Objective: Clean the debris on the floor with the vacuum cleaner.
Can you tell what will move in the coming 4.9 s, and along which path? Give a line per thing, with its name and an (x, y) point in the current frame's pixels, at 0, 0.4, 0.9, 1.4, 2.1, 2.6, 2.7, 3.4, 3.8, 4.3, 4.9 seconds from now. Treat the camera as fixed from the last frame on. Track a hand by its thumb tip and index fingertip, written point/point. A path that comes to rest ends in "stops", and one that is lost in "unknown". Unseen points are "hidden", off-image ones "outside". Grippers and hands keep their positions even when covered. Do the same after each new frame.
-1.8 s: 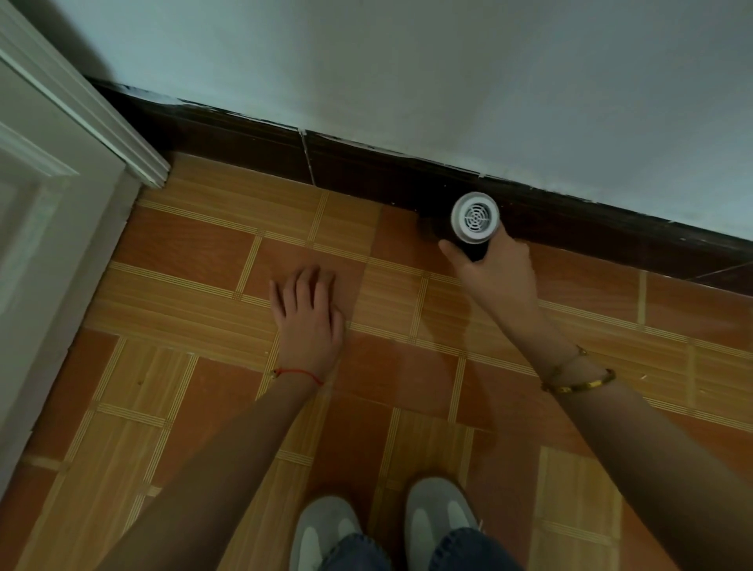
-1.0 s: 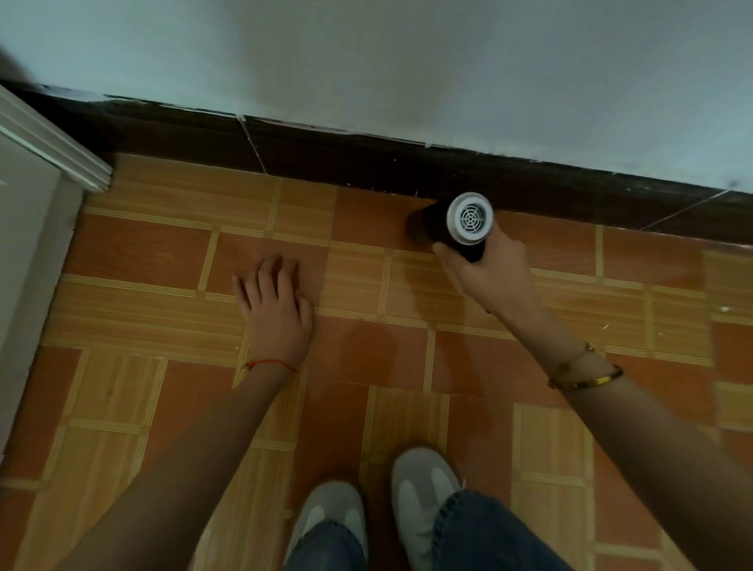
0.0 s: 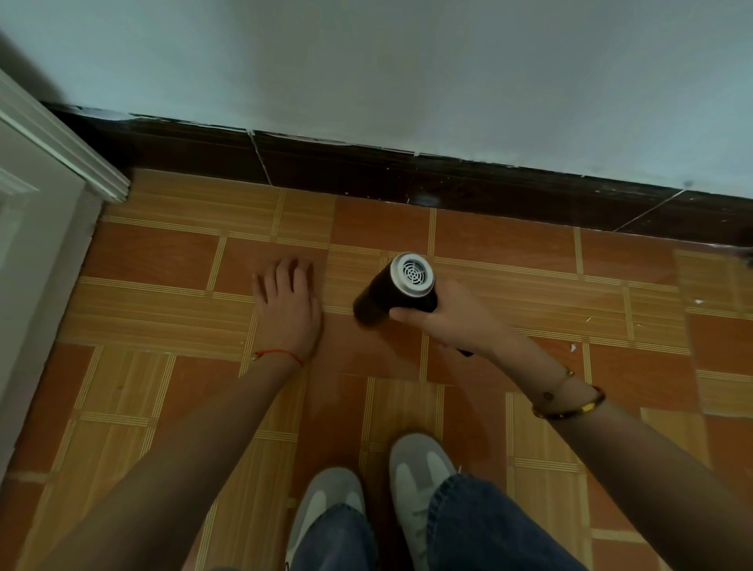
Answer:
black handheld vacuum cleaner: (401, 290) (436, 245) (451, 207) (461, 214) (461, 220) (470, 216) (463, 223) (474, 289) (492, 325) (531, 306) (534, 276)
left hand: (308, 295)/(302, 266) (341, 285)/(343, 258) (346, 283)/(349, 255) (347, 282)/(348, 255) (348, 281)/(348, 257) (347, 282)/(348, 257) (347, 282)/(347, 257) (359, 286)/(357, 265) (410, 297)/(415, 272) (440, 284)/(446, 259) (439, 281)/(443, 256)
right hand: (392, 311)/(399, 287) (421, 262)/(446, 227) (433, 222)/(459, 197) (442, 229)/(469, 204) (446, 238)/(470, 207) (454, 232)/(483, 204) (446, 241)/(468, 211) (460, 308)/(478, 283) (478, 345)/(499, 310) (514, 320)/(539, 291) (517, 291)/(540, 265)

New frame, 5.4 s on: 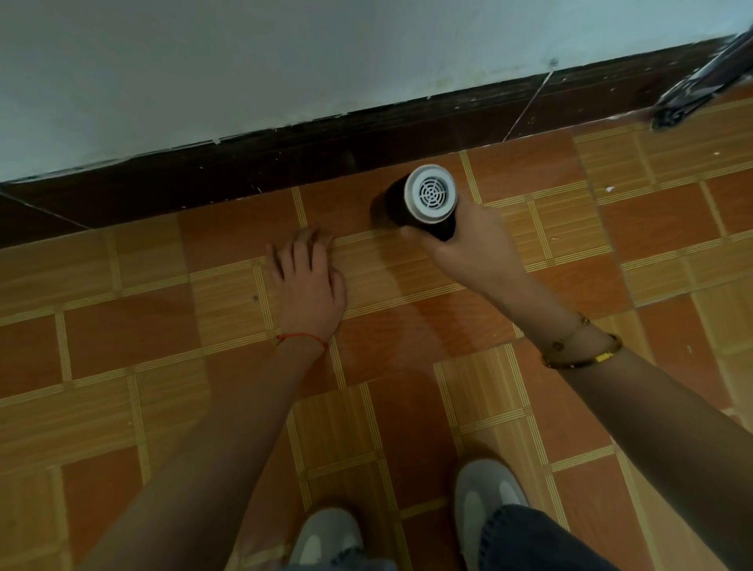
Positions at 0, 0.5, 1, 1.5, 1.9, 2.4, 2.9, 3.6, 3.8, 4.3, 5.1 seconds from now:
black handheld vacuum cleaner: (420, 201) (409, 183) (432, 210) (479, 237) (446, 329) (575, 295) (559, 287) (575, 286) (585, 303) (595, 332) (649, 265)
left hand: (328, 266)/(324, 235) (330, 267)/(327, 238) (330, 266)/(328, 238) (333, 271)/(328, 244) (364, 288)/(366, 257) (390, 291)/(390, 259) (389, 290)/(390, 258) (389, 288)/(390, 258) (389, 290)/(390, 259) (393, 292)/(389, 261) (440, 290)/(440, 257)
right hand: (402, 228)/(427, 186) (393, 209)/(418, 165) (415, 241)/(430, 206) (457, 266)/(482, 221) (435, 359)/(444, 308) (549, 313)/(575, 292) (538, 303)/(566, 275) (554, 309)/(577, 270) (559, 323)/(588, 286) (572, 353)/(600, 328) (620, 278)/(656, 255)

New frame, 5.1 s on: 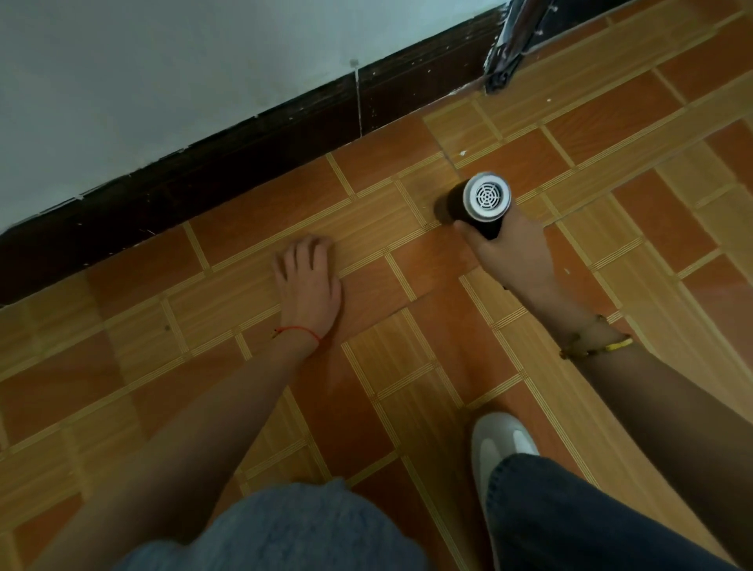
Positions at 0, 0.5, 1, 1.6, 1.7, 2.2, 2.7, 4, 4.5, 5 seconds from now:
black handheld vacuum cleaner: (479, 202) (466, 179) (453, 176) (523, 145) (525, 138) (495, 130) (443, 108) (578, 110) (587, 82) (598, 138)
left hand: (329, 274)/(325, 246) (337, 274)/(328, 251) (349, 268)/(330, 240) (390, 224)/(374, 207) (391, 224)/(376, 205) (389, 225)/(375, 201) (388, 225)/(374, 201) (413, 216)/(402, 192) (431, 211)/(425, 184) (434, 210)/(426, 188)
right hand: (455, 220)/(488, 193) (446, 201)/(469, 173) (438, 198)/(459, 171) (503, 161)/(533, 137) (505, 152)/(535, 133) (477, 151)/(497, 129) (426, 127)/(442, 106) (552, 121)/(588, 110) (562, 91)/(596, 85) (574, 150)/(594, 150)

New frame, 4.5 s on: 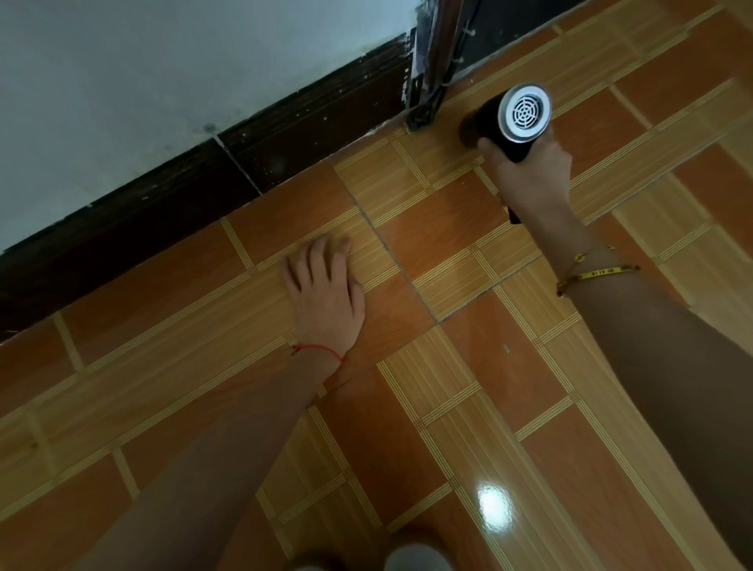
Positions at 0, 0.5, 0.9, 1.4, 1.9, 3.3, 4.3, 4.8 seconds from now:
black handheld vacuum cleaner: (512, 122) (524, 198) (545, 304) (510, 378) (407, 443) (516, 250) (429, 136) (421, 119)
left hand: (345, 279)/(339, 245) (346, 279)/(341, 249) (368, 333)/(369, 291) (359, 367)/(362, 328) (325, 369)/(324, 333) (326, 328)/(323, 287) stops
right hand: (479, 138)/(527, 122) (491, 219)/(526, 206) (521, 326)/(558, 293) (489, 402)/(524, 361) (392, 478)/(409, 404) (487, 264)/(531, 242) (401, 154)/(439, 136) (391, 137)/(424, 125)

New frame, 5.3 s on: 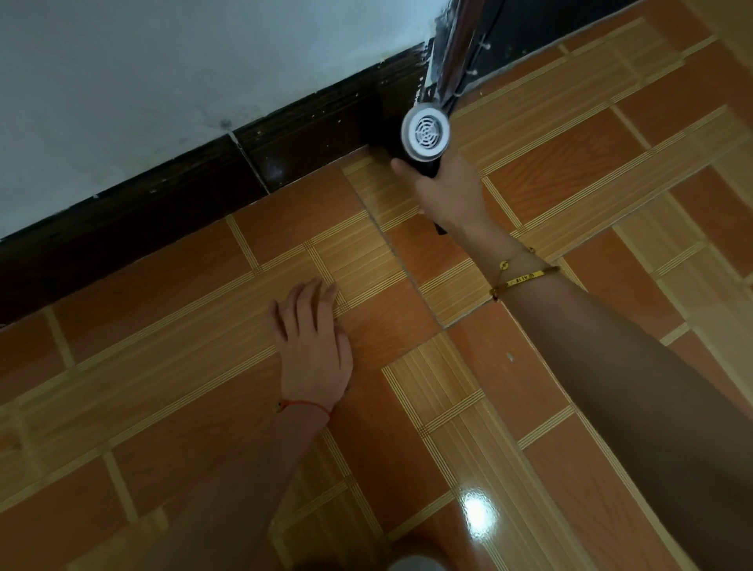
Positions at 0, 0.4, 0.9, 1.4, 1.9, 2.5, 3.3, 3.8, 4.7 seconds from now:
black handheld vacuum cleaner: (416, 139) (423, 151) (473, 163) (526, 234) (534, 335) (493, 391) (390, 302) (345, 208) (344, 165)
left hand: (332, 327)/(328, 290) (333, 328)/(329, 288) (333, 327)/(329, 289) (333, 330)/(329, 292) (332, 335)/(329, 296) (305, 358)/(305, 321) (255, 367)/(250, 335) (258, 367)/(251, 337) (263, 367)/(254, 335)
right hand: (390, 160)/(413, 146) (399, 174)/(424, 160) (443, 182)/(483, 159) (499, 251)/(534, 236) (510, 356)/(546, 324) (472, 419)/(499, 376) (367, 326)/(400, 272) (322, 235)/(352, 198) (323, 192)/(354, 154)

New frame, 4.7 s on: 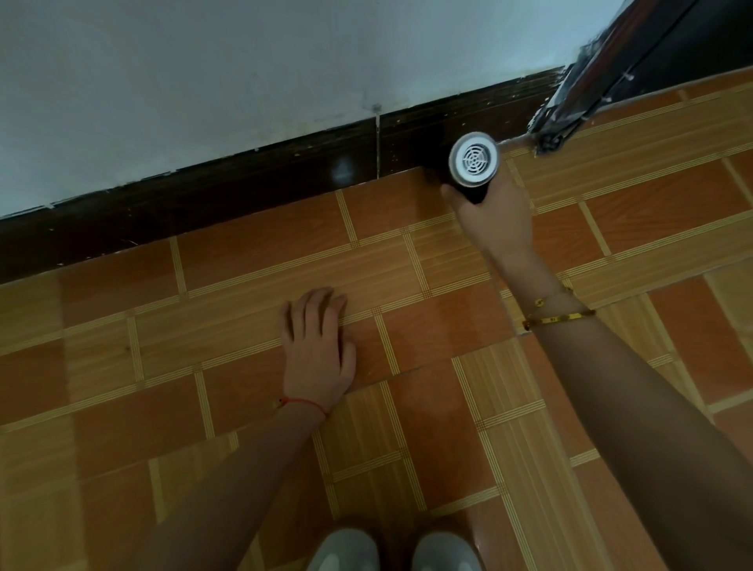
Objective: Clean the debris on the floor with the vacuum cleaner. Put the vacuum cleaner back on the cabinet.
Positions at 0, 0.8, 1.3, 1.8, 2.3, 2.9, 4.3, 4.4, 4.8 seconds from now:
black handheld vacuum cleaner: (466, 166) (363, 190) (452, 184) (411, 246) (373, 305) (292, 225) hidden hidden hidden
left hand: (345, 332)/(340, 303) (345, 333)/(340, 302) (345, 333)/(341, 303) (316, 324)/(316, 311) (286, 346)/(283, 332) (55, 353)/(87, 321) unknown
right hand: (443, 186)/(476, 158) (348, 213)/(372, 170) (426, 197)/(439, 197) (403, 244)/(399, 265) (370, 308)/(373, 336) unknown

